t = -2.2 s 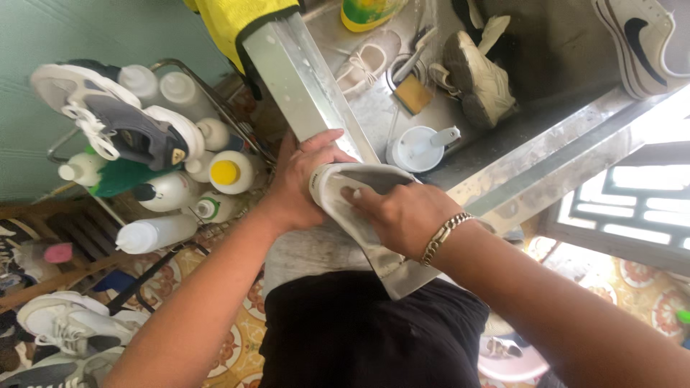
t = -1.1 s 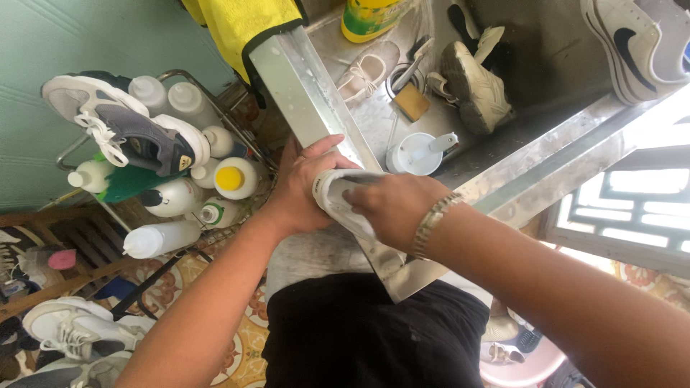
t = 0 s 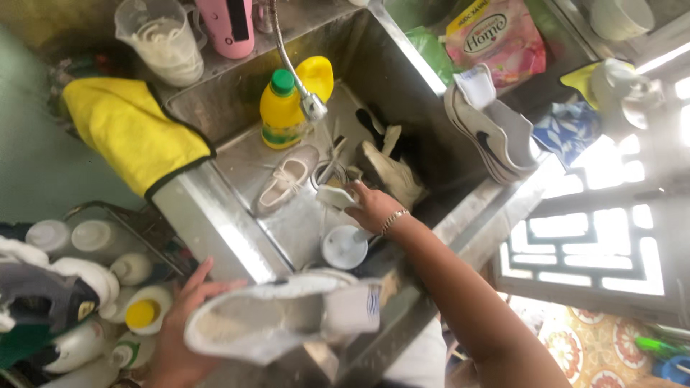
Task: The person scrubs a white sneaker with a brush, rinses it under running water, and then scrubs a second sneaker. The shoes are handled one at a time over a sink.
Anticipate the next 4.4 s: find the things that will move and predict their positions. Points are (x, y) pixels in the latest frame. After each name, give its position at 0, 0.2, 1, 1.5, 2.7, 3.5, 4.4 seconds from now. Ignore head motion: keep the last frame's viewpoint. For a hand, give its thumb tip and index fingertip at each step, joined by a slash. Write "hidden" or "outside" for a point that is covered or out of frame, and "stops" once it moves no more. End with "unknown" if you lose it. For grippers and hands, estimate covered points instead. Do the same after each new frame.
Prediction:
white sneaker with black swoosh: (282, 318) (285, 319) (279, 308) (282, 308) (301, 309) (296, 318) (290, 320)
white scrub brush: (339, 197) (345, 178) (331, 175) stops
black scrub brush: (370, 125) (370, 125) (359, 138) (349, 219) (328, 324) (288, 331) (293, 326)
left hand: (249, 337)/(237, 297) (239, 328)/(235, 297) (236, 318)/(229, 287) (254, 325)/(233, 289) (283, 340)/(260, 300) (280, 330)/(263, 299) (274, 333)/(258, 302)
right hand: (348, 207)/(348, 189) (375, 149)/(372, 147) (374, 154)/(369, 145) (346, 212)/(347, 208) (376, 319)/(349, 299) (329, 337)/(294, 321) (327, 333)/(302, 320)

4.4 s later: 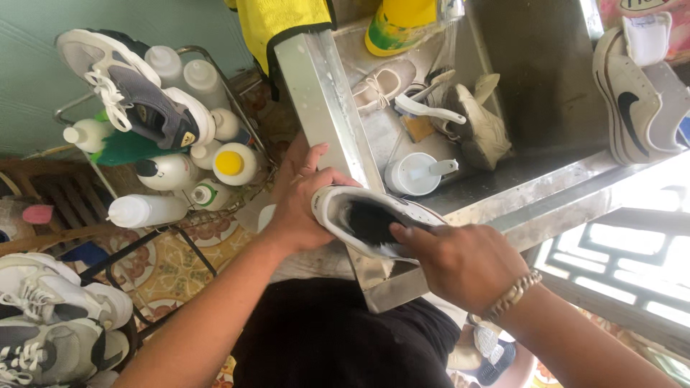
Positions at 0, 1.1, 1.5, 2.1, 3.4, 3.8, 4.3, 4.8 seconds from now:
black scrub brush: (383, 226) (362, 216) (373, 224) (363, 214) (359, 218) (381, 229) (355, 212) (372, 224)
right hand: (409, 247)/(382, 229) (410, 254)/(376, 222) (411, 250)/(383, 231) (399, 245)/(380, 220) (398, 256)/(382, 228) (413, 253)/(382, 230) (394, 253)/(370, 219) (400, 258)/(382, 230)

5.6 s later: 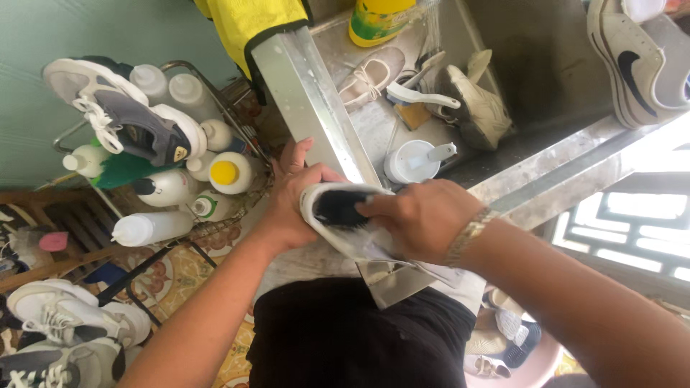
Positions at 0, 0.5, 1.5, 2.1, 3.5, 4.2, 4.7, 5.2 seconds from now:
white sneaker with black swoosh: (361, 221) (366, 224) (364, 220) (372, 211) (375, 75) (380, 72) (377, 69) (382, 80)
black scrub brush: (347, 208) (351, 213) (346, 212) (445, 211) (414, 174) (463, 114) (408, 76) (408, 58)
left hand: (345, 224)/(338, 192) (352, 224)/(348, 191) (347, 218)/(339, 190) (361, 238)/(326, 203) (326, 51)/(380, 47) (329, 53)/(382, 48) (338, 47)/(383, 58) (352, 37)/(393, 56)
right hand: (385, 238)/(366, 214) (397, 240)/(367, 217) (373, 251)/(351, 215) (465, 247)/(466, 228) (426, 178)/(424, 179) (489, 160)/(490, 133) (400, 95)/(395, 84) (409, 87)/(405, 76)

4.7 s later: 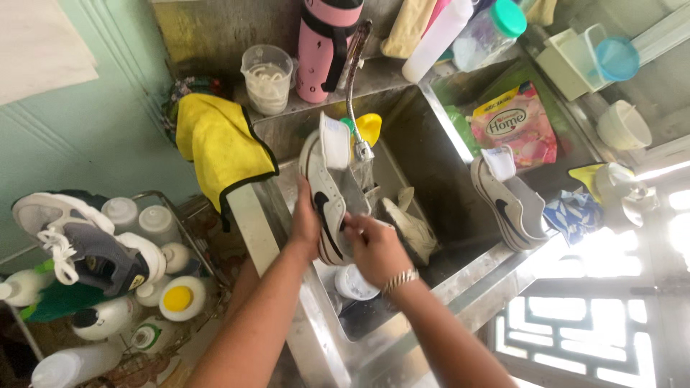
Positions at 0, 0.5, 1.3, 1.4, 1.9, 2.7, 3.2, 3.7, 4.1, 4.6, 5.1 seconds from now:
white sneaker with black swoosh: (330, 194) (334, 205) (326, 188) (329, 188) (320, 176) (322, 173) (326, 182) (318, 175) (324, 177) (329, 169) (335, 182)
black scrub brush: (354, 210) (353, 195) (346, 196) (352, 193) (341, 193) (345, 171) (355, 174) (340, 196) (349, 175) (344, 188) (358, 178)
left hand: (299, 177)/(335, 185) (311, 175)/(342, 185) (301, 156)/(327, 161) (306, 155)/(335, 166) (294, 152)/(322, 156) (299, 152)/(326, 158) (302, 157)/(327, 160) (293, 153)/(320, 153) (299, 152)/(325, 153) (301, 147)/(329, 154) (306, 153)/(332, 155)
right hand: (348, 225)/(344, 215) (355, 217)/(351, 208) (346, 215)/(340, 206) (349, 208)/(346, 198) (337, 207)/(333, 194) (343, 189)/(339, 186) (349, 190)/(348, 189) (345, 203)/(341, 195) (350, 206)/(347, 198) (344, 197)/(343, 196) (350, 197)/(348, 190)

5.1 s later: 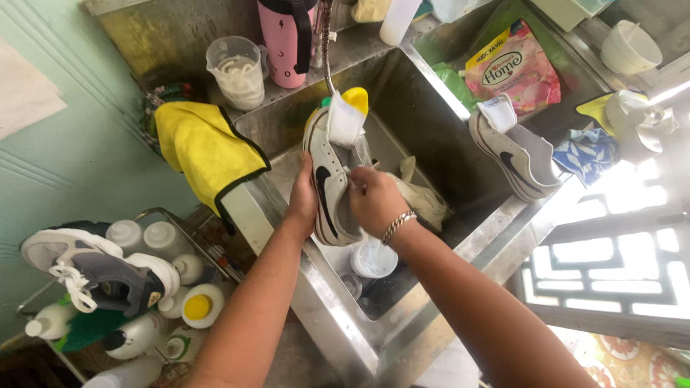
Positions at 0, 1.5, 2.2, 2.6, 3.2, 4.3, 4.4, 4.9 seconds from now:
white sneaker with black swoosh: (335, 176) (314, 165) (310, 154) (328, 167) (354, 191) (360, 198) stops
black scrub brush: (354, 170) (403, 247) (398, 213) (375, 227) (394, 220) stops
left hand: (299, 153)/(327, 149) (278, 151)/(307, 142) (276, 145)/(307, 136) (293, 150)/(321, 145) (349, 175)/(352, 164) (351, 180)/(350, 173) (352, 179)/(353, 173) (364, 177)/(349, 176)
right hand: (350, 190)/(347, 183) (416, 256)/(413, 250) (414, 229)/(411, 217) (373, 243)/(373, 240) (376, 199)/(367, 207) (380, 180)/(372, 183) (380, 180)/(373, 183) (376, 189)/(371, 177)

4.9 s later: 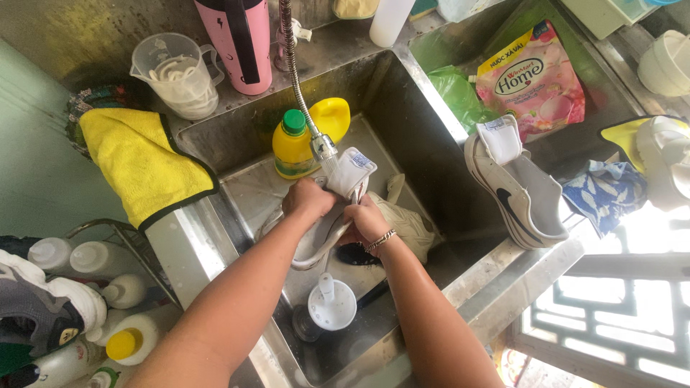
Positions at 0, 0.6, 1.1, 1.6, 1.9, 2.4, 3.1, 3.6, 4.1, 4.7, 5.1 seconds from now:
white sneaker with black swoosh: (329, 218) (332, 222) (338, 223) (335, 221) (337, 221) (341, 222) (340, 223) (353, 209) (368, 196) (383, 208) (391, 200)
left hand: (334, 199)/(320, 194) (339, 197)/(333, 178) (339, 187)/(329, 177) (343, 189)/(340, 179) (335, 180)/(336, 176) (341, 187)/(332, 184) (336, 178)/(334, 185) (343, 185)/(353, 168) (349, 195)/(367, 155) (358, 176)/(370, 178) (340, 200)/(341, 186)
right hand: (346, 214)/(344, 197) (350, 215)/(349, 198) (354, 213)/(352, 199) (353, 215)/(351, 199) (354, 211)/(355, 201) (351, 215)/(354, 200) (350, 214)/(351, 201) (370, 193)/(373, 185) (398, 182)/(401, 171) (385, 212)/(415, 202) (396, 213)/(403, 201)

